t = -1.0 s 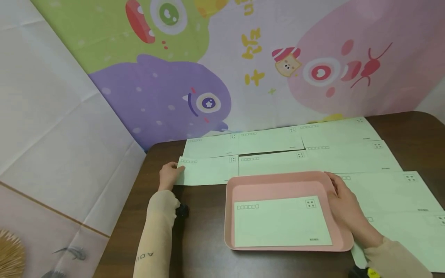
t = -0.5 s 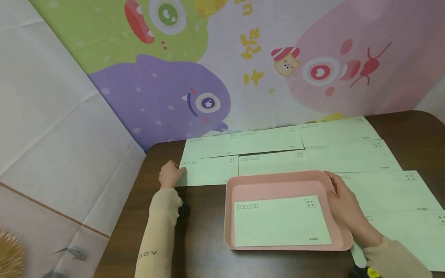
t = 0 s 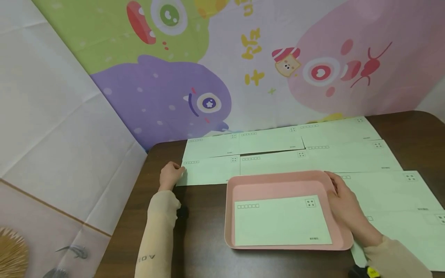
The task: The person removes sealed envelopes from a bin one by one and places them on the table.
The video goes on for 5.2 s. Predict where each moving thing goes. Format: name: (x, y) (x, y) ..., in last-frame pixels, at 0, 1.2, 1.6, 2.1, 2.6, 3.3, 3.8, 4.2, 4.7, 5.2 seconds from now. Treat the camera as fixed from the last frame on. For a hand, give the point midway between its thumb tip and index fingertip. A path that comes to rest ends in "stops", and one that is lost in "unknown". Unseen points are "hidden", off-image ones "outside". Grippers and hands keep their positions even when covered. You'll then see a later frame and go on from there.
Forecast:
pale green envelope: (280, 222) (280, 222) (280, 222) (280, 221) (279, 222) (283, 225) (267, 194) (239, 184) (205, 175) (189, 177)
left hand: (181, 167) (242, 202) (246, 212) (244, 210) (240, 212) (241, 217) (227, 187) (203, 174) (175, 171) (163, 178)

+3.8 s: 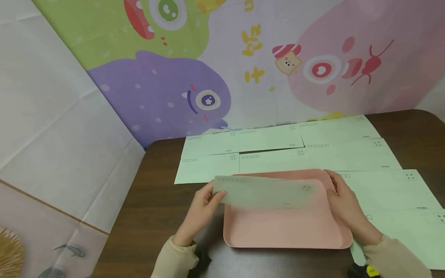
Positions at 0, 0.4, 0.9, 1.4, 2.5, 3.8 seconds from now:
pale green envelope: (266, 192) (239, 182) (204, 173) (188, 175) (196, 200) hidden
left hand: (226, 186) (202, 173) (174, 169) (161, 176) (166, 192) unknown

